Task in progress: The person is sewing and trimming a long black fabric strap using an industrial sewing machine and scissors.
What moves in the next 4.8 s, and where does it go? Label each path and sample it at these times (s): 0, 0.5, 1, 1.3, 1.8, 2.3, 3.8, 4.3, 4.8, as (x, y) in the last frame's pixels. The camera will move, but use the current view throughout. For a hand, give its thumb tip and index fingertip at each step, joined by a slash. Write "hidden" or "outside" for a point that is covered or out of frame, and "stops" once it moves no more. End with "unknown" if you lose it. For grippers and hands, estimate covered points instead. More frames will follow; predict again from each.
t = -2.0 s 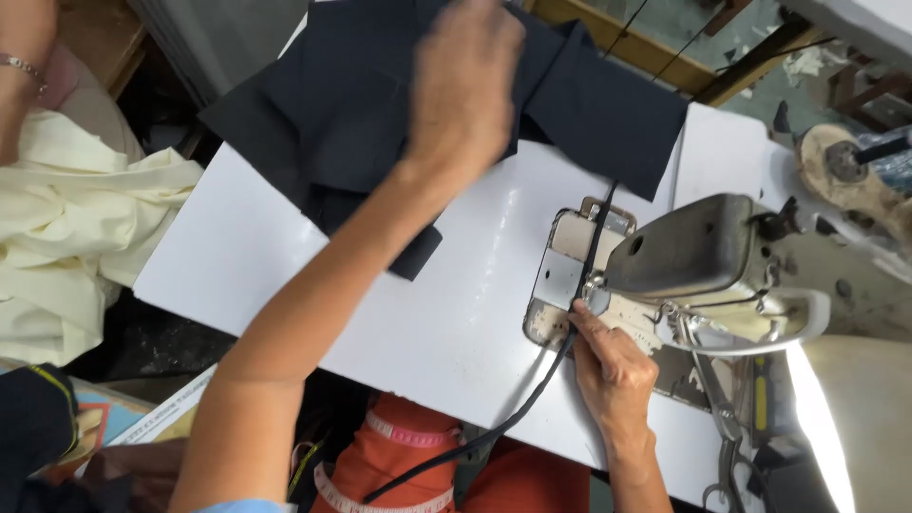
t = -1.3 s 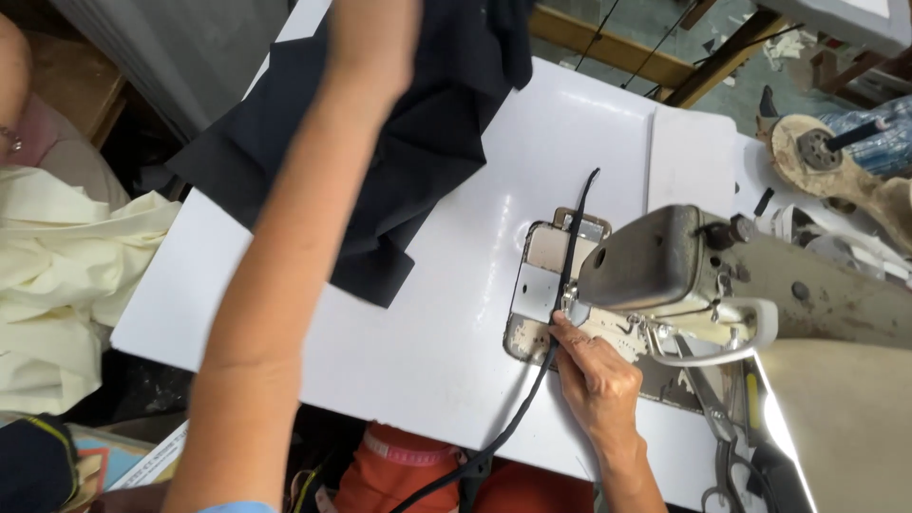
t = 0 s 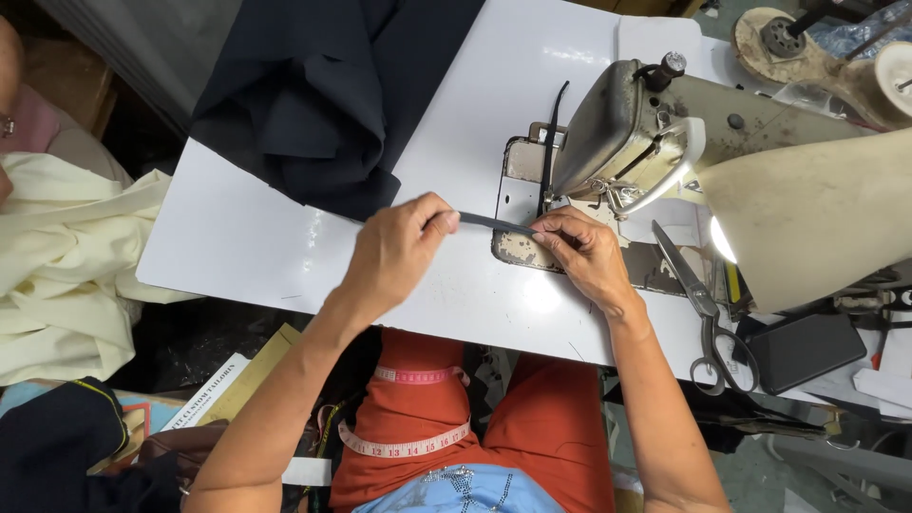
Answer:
long black fabric strap: (513, 228) (515, 235) (512, 230) (514, 232) (533, 252) (556, 269) (565, 254) (563, 259) (559, 264)
left hand: (455, 217)/(449, 228) (530, 239)/(531, 229) (527, 233)/(521, 227) (525, 235)/(516, 232) (531, 274)/(529, 278) (539, 231)/(549, 223) (559, 249)/(549, 247) (558, 255)/(550, 256) (554, 257)/(548, 255)
right hand: (536, 233)/(531, 234) (535, 239)/(535, 232) (540, 234)/(538, 230) (537, 238)/(537, 231) (546, 239)/(536, 237) (565, 277)/(552, 273) (591, 274)/(582, 265) (570, 265)/(569, 262) (569, 277)/(570, 282)

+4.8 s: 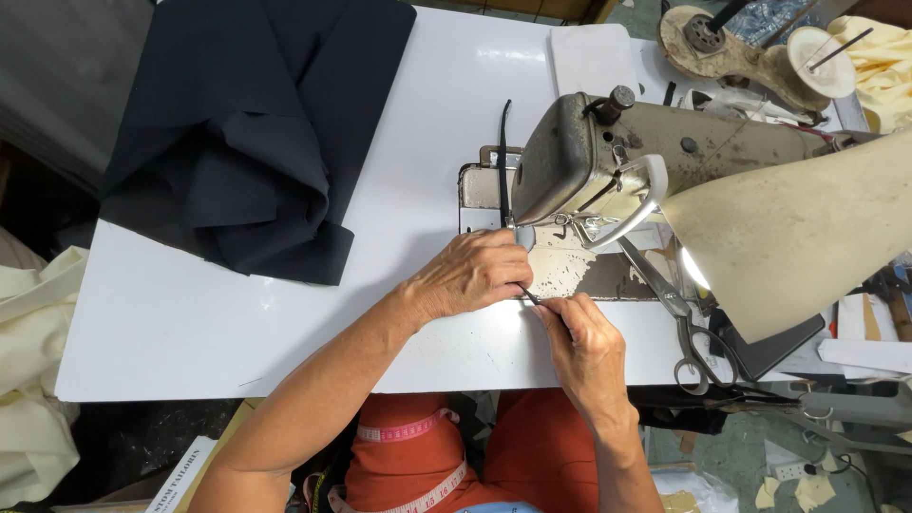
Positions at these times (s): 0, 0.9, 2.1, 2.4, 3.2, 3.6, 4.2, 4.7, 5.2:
long black fabric strap: (529, 295) (520, 277) (527, 283) (521, 276) (511, 273) (508, 272) (508, 261) (507, 257) (516, 270)
left hand: (522, 288)/(516, 287) (536, 307)/(528, 311) (517, 270)/(516, 276) (515, 280)/(506, 296) (514, 296)/(497, 317) (507, 303)/(493, 321) (502, 288)/(503, 292) (498, 273)/(507, 280) (495, 150)/(493, 152)
right hand: (541, 308)/(543, 314) (515, 269)/(514, 268) (539, 283)/(536, 286) (570, 270)/(548, 263) (542, 274)/(508, 267) (540, 273)/(507, 269) (537, 274)/(508, 259) (540, 274)/(512, 254) (542, 275)/(517, 256)

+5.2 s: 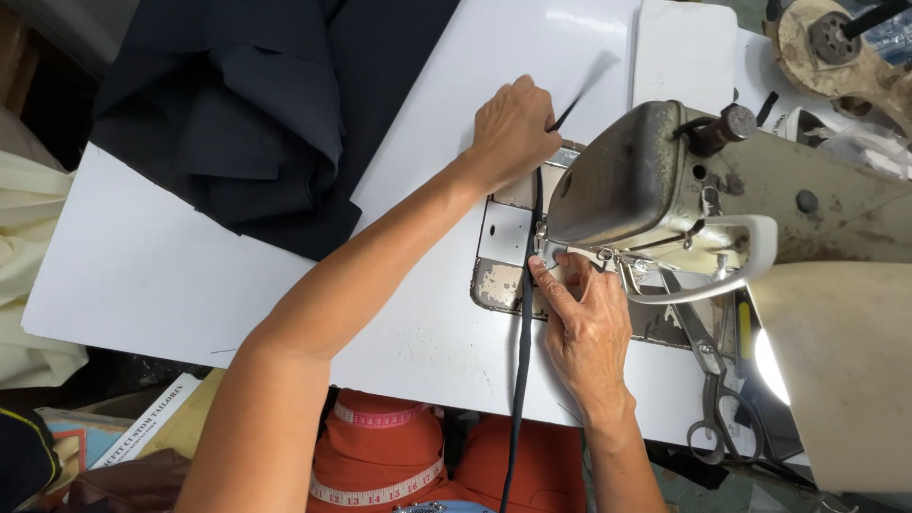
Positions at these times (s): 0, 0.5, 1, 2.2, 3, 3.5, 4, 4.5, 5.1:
long black fabric strap: (530, 271) (531, 273) (526, 273) (521, 269) (527, 268) (527, 268) (532, 271) (533, 268) (547, 261)
left hand: (537, 128)/(534, 131) (461, 234)/(476, 229) (440, 245)/(475, 254) (414, 315)/(418, 336) (489, 267)/(505, 268) (547, 321)/(538, 310) (542, 304)/(544, 306) (537, 282)/(545, 264) (540, 250)/(542, 251)
right hand: (558, 284)/(534, 257) (559, 283)/(535, 257) (559, 282)/(534, 258) (554, 279)/(527, 260) (550, 281)/(530, 266) (539, 277)/(528, 282) (530, 280)/(531, 271) (532, 277)/(541, 280) (545, 279)/(553, 274)

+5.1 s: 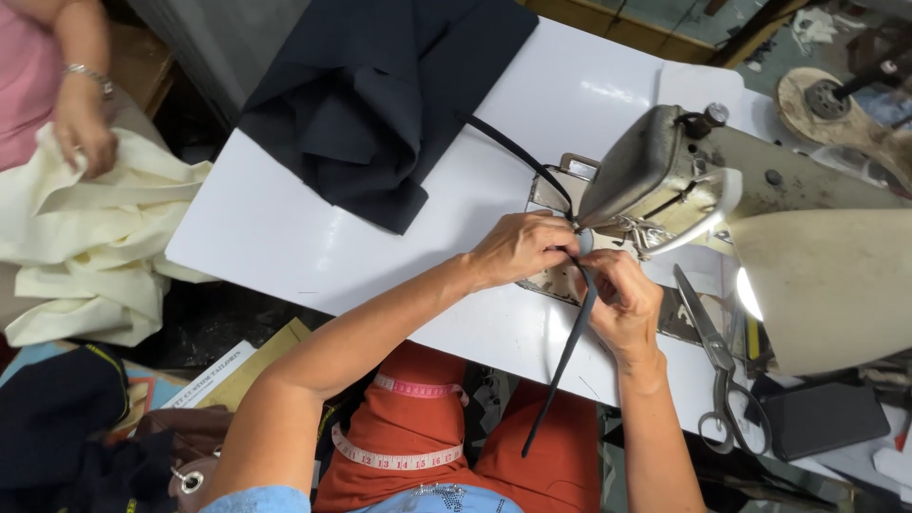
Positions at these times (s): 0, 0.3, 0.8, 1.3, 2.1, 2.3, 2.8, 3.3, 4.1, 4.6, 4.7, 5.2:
long black fabric strap: (574, 259) (578, 260) (581, 259) (570, 260) (568, 252) (560, 253) (555, 252) (558, 256) (554, 264) stops
large dark navy fabric piece: (370, 100) (370, 100) (370, 100) (370, 100) (370, 100) (370, 100) (386, 95) (371, 123) stops
left hand: (568, 255)/(570, 255) (567, 255)/(575, 255) (571, 259)/(575, 263) (567, 266)/(566, 261) (567, 271)/(559, 269) (541, 272)/(533, 262) (351, 139)/(370, 120) (515, 301)/(537, 268) (532, 276)/(528, 266) (540, 274)/(540, 270) (543, 278)/(539, 277) (525, 278)/(519, 283)
right hand: (573, 269)/(580, 266) (582, 265)/(581, 264) (581, 263)/(585, 261) (573, 268)/(583, 265) (566, 263)/(561, 258) (566, 261)/(558, 253) (559, 264)/(556, 256) (557, 260)/(557, 256) (549, 277)/(547, 265) (548, 278)/(547, 270) stops

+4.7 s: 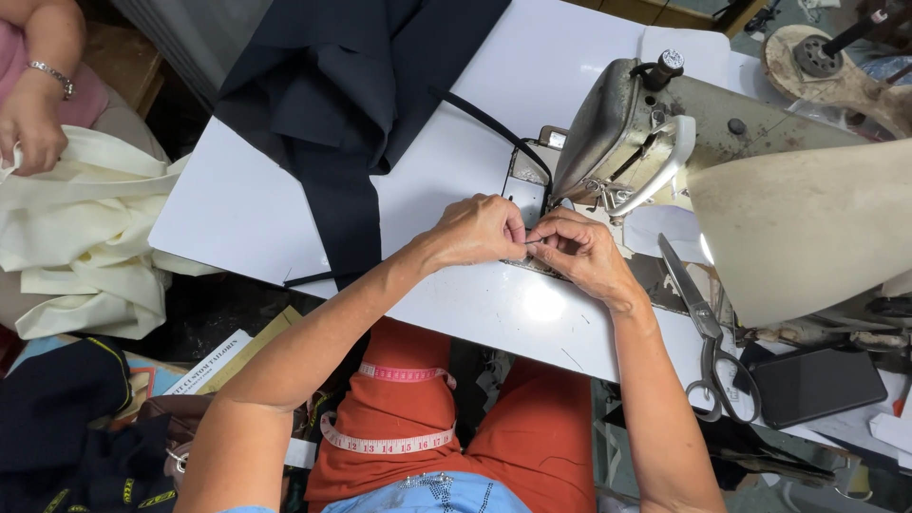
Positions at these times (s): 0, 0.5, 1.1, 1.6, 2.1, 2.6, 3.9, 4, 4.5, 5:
long black fabric strap: (534, 237) (531, 242) (533, 242) (530, 241) (538, 245) (542, 238) (547, 227) (547, 227) (549, 213) (552, 201)
left hand: (522, 250)/(518, 250) (503, 251)/(497, 256) (488, 249)/(490, 253) (499, 256)/(498, 268) (523, 237)/(523, 247) (535, 221)/(550, 222) (531, 254)/(541, 255) (531, 254)/(541, 255) (529, 249)/(544, 247) (516, 235)/(551, 232)
right hand: (527, 252)/(527, 242) (526, 254)/(524, 245) (527, 253)/(524, 245) (522, 255)/(518, 250) (531, 279)/(522, 277) (530, 283)/(521, 279) (542, 289)/(528, 281) (543, 287)/(529, 279) (547, 273)/(537, 265) (549, 263)/(544, 256)

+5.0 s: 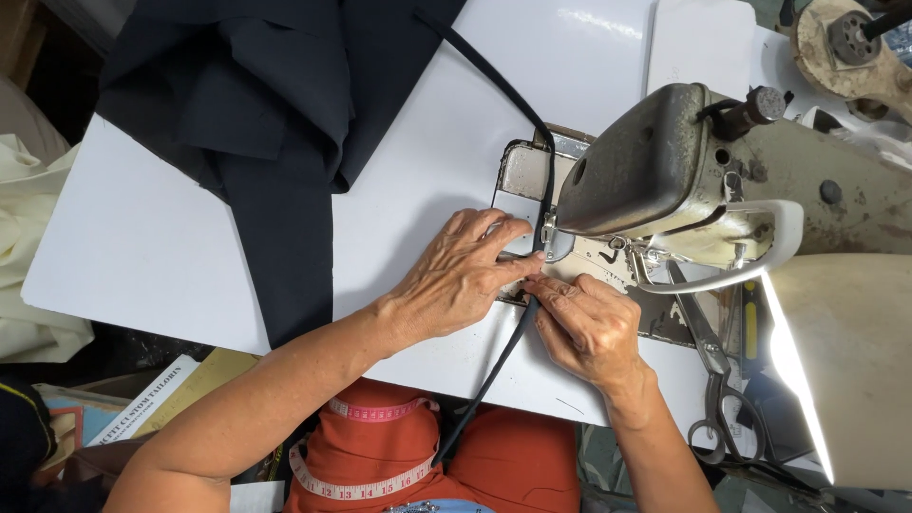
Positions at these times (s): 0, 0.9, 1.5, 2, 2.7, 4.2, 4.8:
left hand: (498, 264)/(539, 260) (536, 263)/(540, 264) (547, 276)/(544, 274) (539, 254)/(540, 249) (524, 292)/(531, 245) (523, 277)/(524, 271) (531, 280)/(524, 275)
right hand: (538, 304)/(531, 295) (575, 286)/(576, 298) (548, 288)/(553, 259) (534, 259)/(533, 250) (532, 268)/(534, 258) (534, 273)/(536, 265) (531, 278)/(533, 263)

